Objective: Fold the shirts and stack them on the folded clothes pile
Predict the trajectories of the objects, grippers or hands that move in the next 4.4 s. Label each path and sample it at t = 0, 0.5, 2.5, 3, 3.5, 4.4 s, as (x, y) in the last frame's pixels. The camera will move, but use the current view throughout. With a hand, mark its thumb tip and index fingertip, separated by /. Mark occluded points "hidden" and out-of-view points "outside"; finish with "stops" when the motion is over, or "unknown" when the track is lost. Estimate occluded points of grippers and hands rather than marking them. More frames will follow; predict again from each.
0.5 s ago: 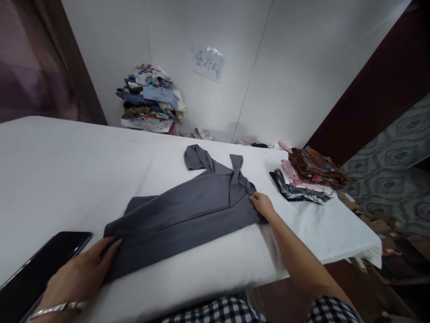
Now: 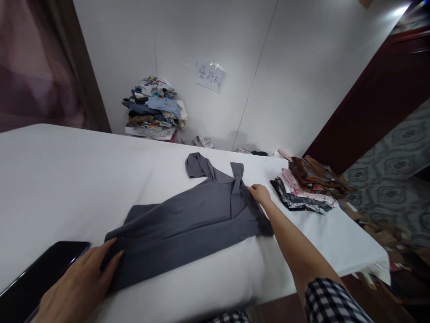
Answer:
right hand: (249, 188)/(249, 192) (259, 173)/(256, 175) (256, 219)/(248, 210) (260, 219)/(253, 210) (260, 219)/(253, 211) (259, 223)/(251, 219)

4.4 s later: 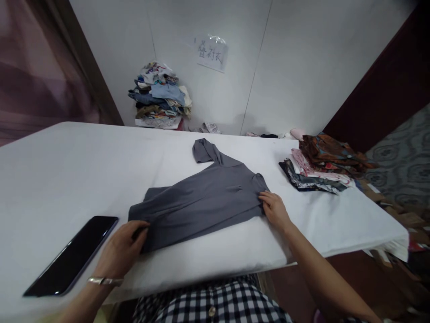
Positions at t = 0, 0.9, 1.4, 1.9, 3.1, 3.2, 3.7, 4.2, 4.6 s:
gray long-sleeved shirt: (205, 204) (208, 203) (208, 203) (203, 204) (202, 205) (203, 203) (207, 209) (208, 210) (200, 215)
left hand: (146, 229)/(147, 227) (157, 194)/(158, 190) (145, 178)/(144, 182) (153, 179)/(149, 183) (154, 176)/(150, 182) (156, 177)/(150, 182) (146, 204)/(153, 201) (146, 216)/(154, 216) (151, 218)/(158, 212)
right hand: (264, 201)/(256, 198) (240, 210)/(238, 198) (241, 210)/(238, 198) (233, 177)/(229, 178) (242, 140)/(245, 142) (247, 148)/(249, 150) (266, 160)/(270, 165) (268, 174)/(273, 176) (236, 187)/(238, 185)

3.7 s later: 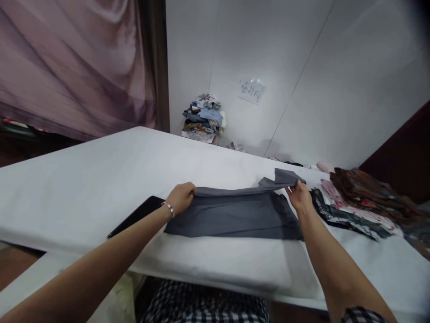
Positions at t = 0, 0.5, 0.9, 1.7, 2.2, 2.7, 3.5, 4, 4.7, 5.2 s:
gray long-sleeved shirt: (236, 213) (237, 214) (231, 215) (234, 213) (229, 212) (229, 203) (231, 213) stops
left hand: (191, 195)/(196, 194) (188, 205)/(193, 208) (192, 208)/(196, 204) (223, 210)/(222, 209) (243, 242)/(253, 237) (232, 228)/(248, 221) (197, 199)/(198, 200) (189, 210)/(196, 207) (195, 196)/(191, 199) (197, 197)/(190, 196)
right hand: (297, 181)/(300, 186) (298, 194)/(303, 198) (269, 198)/(269, 197) (260, 195)/(254, 189) (266, 193)/(262, 191) (275, 196)/(272, 192) (276, 196)/(273, 194) (271, 187)/(272, 189) (274, 190)/(271, 186) (276, 194)/(270, 186)

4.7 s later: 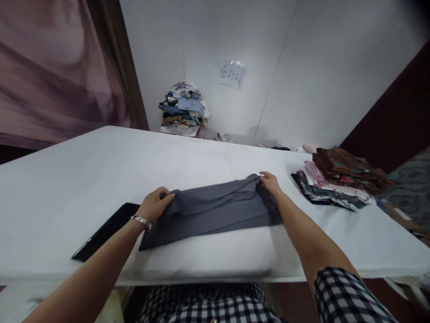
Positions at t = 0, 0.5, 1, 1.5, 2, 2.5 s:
gray long-sleeved shirt: (214, 209) (215, 209) (216, 209) (215, 208) (221, 209) (226, 209)
left hand: (174, 197)/(171, 200) (177, 197)/(171, 198) (175, 198)/(173, 199) (178, 197)/(176, 200) (158, 203)/(157, 202) (166, 212)/(158, 211)
right hand: (259, 178)/(257, 174) (262, 182)/(256, 174) (264, 177)/(261, 179) (255, 176)/(253, 170) (242, 195)/(240, 188) (243, 195)/(241, 189)

